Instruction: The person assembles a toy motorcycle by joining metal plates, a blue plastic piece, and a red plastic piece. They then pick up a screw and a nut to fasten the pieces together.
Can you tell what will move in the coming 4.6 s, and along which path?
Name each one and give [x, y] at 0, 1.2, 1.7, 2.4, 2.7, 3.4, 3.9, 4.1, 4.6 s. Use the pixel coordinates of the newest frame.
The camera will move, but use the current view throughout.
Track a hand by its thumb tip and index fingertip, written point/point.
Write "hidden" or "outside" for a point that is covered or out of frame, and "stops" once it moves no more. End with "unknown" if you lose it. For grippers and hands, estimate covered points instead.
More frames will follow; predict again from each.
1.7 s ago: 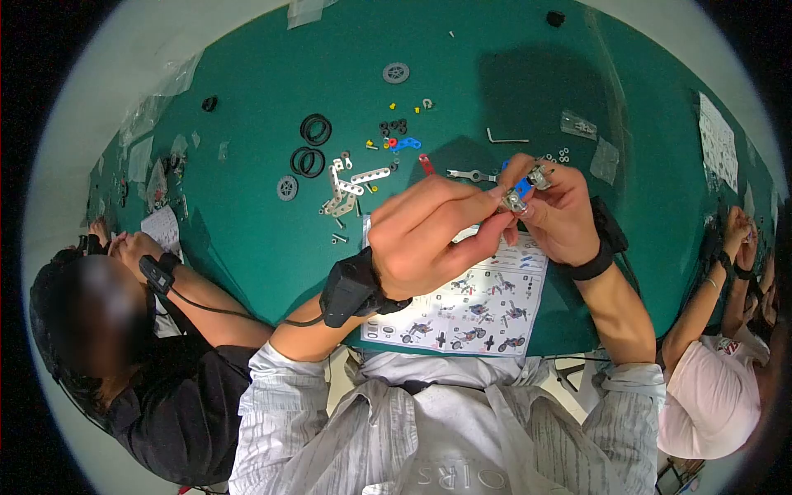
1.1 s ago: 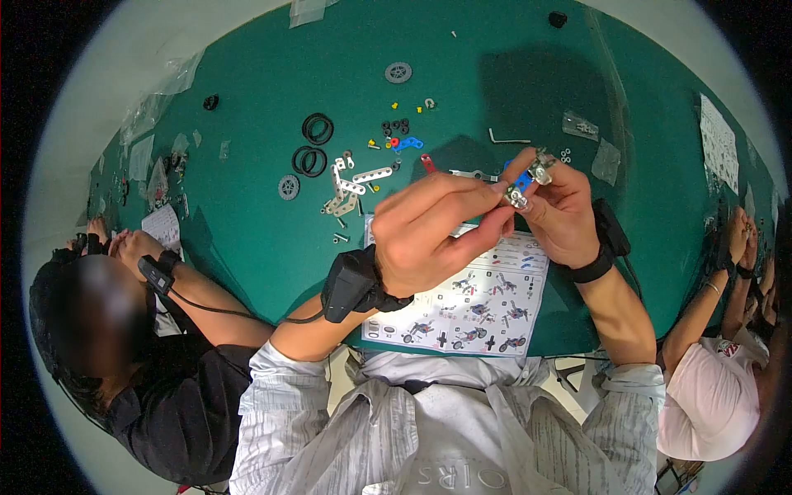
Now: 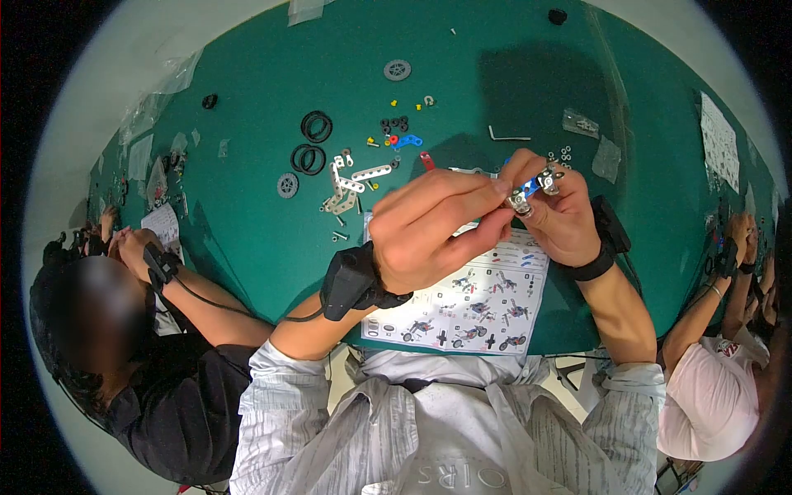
blue plastic and metal bracket assembly: [532, 188] [490, 138] [484, 144] [462, 123] stops
small silver screw: hidden [525, 142] [520, 140] [513, 149] [494, 177] [495, 181] [493, 180] [492, 179] [506, 155]
left hand: [500, 222]/[499, 196] [470, 169]/[471, 156] [461, 171]/[466, 163] [462, 162]/[465, 143] [483, 187]/[481, 169] [481, 185]/[481, 178] [483, 186]/[477, 176] [486, 191]/[480, 174] [473, 162]/[478, 152]
right hand: [526, 208]/[508, 199] [531, 145]/[523, 143] [527, 148]/[522, 142] [520, 156]/[518, 148] [509, 179]/[509, 169] [502, 188]/[507, 172] [501, 187]/[503, 177] [506, 184]/[505, 175] [513, 163]/[515, 153]

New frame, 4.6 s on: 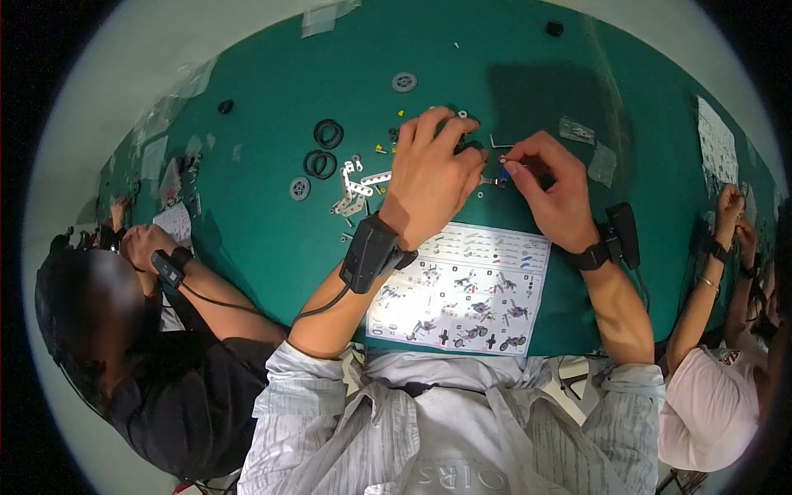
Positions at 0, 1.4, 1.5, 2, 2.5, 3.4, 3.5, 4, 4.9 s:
small silver screw: [504, 160] [494, 190] [495, 188] [502, 175] [501, 177] [500, 179] [500, 180] [500, 181] [500, 188]
left hand: [474, 167]/[478, 157] [489, 179]/[494, 180] [489, 177]/[494, 179] [493, 182]/[497, 173] [490, 185]/[490, 175] [486, 188]/[483, 178] [486, 188]/[485, 178] [488, 191]/[487, 179] [486, 197]/[485, 180]
right hand: [510, 167]/[512, 158] [504, 192]/[506, 184] [505, 191]/[507, 183] [510, 183]/[514, 174] [512, 185]/[516, 176] [511, 190]/[515, 179] [510, 190]/[514, 177] [509, 190]/[513, 180] [508, 195]/[515, 185]

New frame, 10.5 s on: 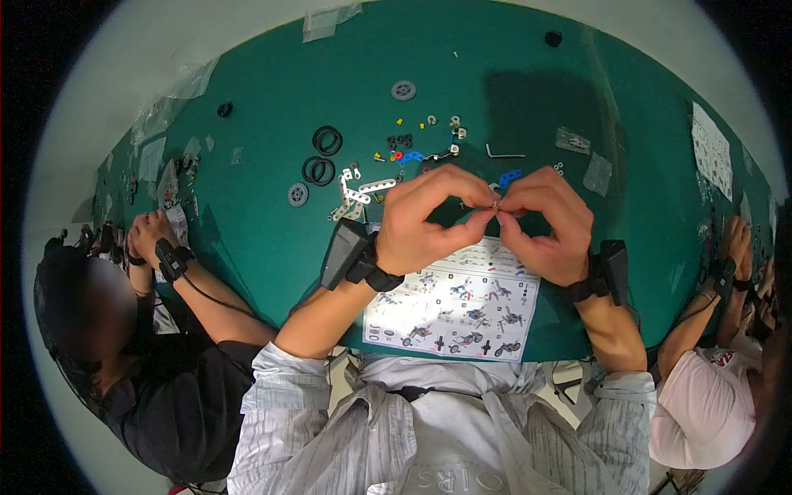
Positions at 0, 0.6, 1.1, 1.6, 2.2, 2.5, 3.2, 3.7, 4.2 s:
red plastic piece: hidden [492, 197] [482, 186] [478, 183] [480, 192] [486, 187] [488, 184] [485, 186] [491, 191]
small silver screw: [496, 207] [483, 188] hidden hidden [475, 182] [480, 185] hidden hidden hidden
left hand: [486, 214]/[486, 199] [475, 195]/[472, 177] [470, 183]/[468, 170] [466, 182]/[466, 169] [468, 190]/[472, 176] [473, 192]/[474, 178] [477, 191]/[473, 177] [476, 191]/[472, 176] [481, 193]/[477, 180]
right hand: [503, 217]/[510, 203] [499, 210]/[502, 182] unknown

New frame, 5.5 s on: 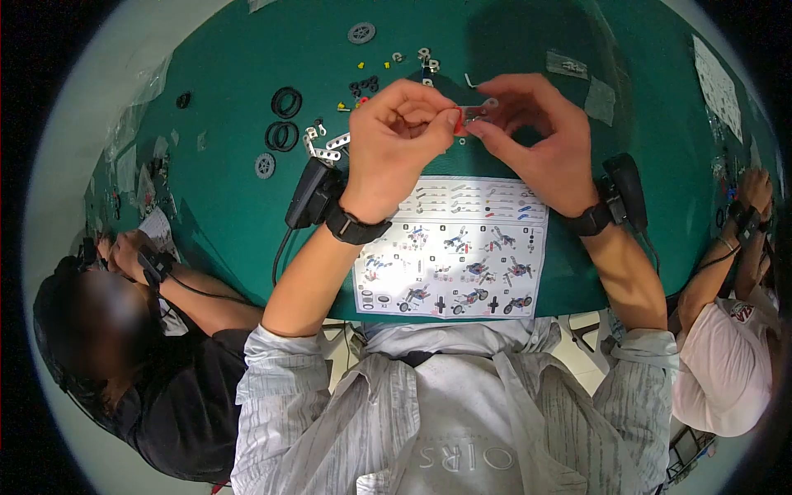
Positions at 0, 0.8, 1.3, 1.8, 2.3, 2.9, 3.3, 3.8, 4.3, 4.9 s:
blue plastic and metal bracket assembly: [427, 72] [427, 72] [427, 72] [427, 72] [427, 72] [427, 72] [427, 72] [427, 72] [427, 72] [448, 70]
red plastic piece: [468, 120] [492, 119] [491, 118] [493, 116] [490, 113] [491, 114] [491, 114] [496, 107] [501, 96] [513, 98]
small silver screw: hidden [476, 120] [477, 118] [477, 116] [477, 112] [477, 117] [476, 117] [482, 106] [506, 87] [500, 101]
left hand: [454, 121]/[450, 108] [462, 127]/[466, 114] [463, 127]/[469, 114] [466, 125]/[464, 112] [467, 125]/[466, 114] [466, 122]/[465, 115] [468, 123]/[465, 117] [468, 125]/[469, 114] [409, 90]/[403, 75] [412, 88]/[434, 91]
right hand: [477, 127]/[482, 96] [483, 129]/[487, 117] [482, 130]/[489, 116] [482, 126]/[489, 112] [485, 125]/[486, 112] [484, 129]/[484, 115] [481, 128]/[484, 116] [486, 114]/[486, 103] [512, 95]/[505, 82] [505, 108]/[499, 90]

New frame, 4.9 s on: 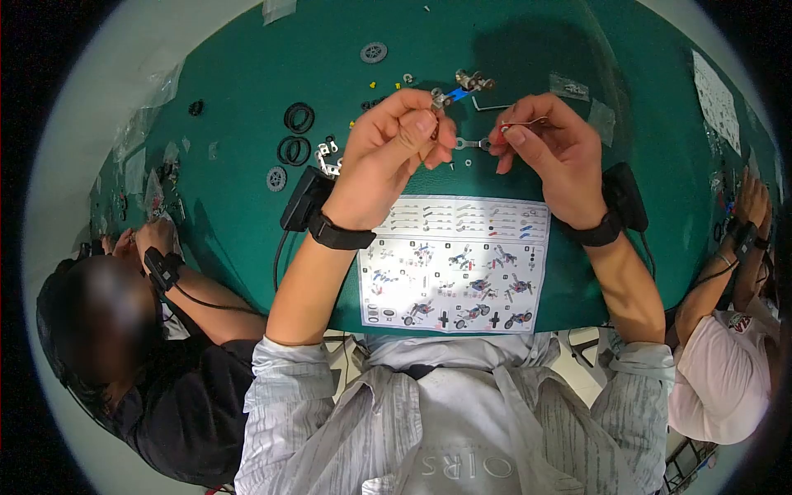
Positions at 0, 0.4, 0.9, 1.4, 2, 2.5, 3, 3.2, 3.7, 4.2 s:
blue plastic and metal bracket assembly: [457, 95] [462, 107] [457, 90] [405, 121] [406, 114] [439, 107] [446, 105] [441, 114] [436, 120] [451, 124]
red plastic piece: [517, 124] [511, 131] [504, 135] [506, 138] [498, 147] [498, 146] [496, 147] [496, 146] [500, 140] [519, 123]
small silver screw: [505, 126] [500, 133] [501, 135] [493, 140] [483, 151] [482, 150] [479, 150] [479, 149] [484, 144] [506, 126]
left hand: [423, 113]/[443, 116] [442, 124]/[463, 137] [434, 120]/[447, 121] [363, 93]/[424, 110] [357, 92]/[422, 92] [389, 88]/[460, 88] [397, 92]/[467, 90] [415, 98]/[458, 94] [460, 129]/[446, 103] [455, 141]/[450, 116]
right hand: [510, 133]/[505, 116] [506, 139]/[501, 121] [505, 141]/[500, 126] [501, 147]/[494, 133] [489, 159]/[486, 144] [490, 160]/[485, 142] [488, 159]/[482, 140] [488, 158]/[483, 141] [491, 153]/[487, 136] [510, 128]/[505, 114]

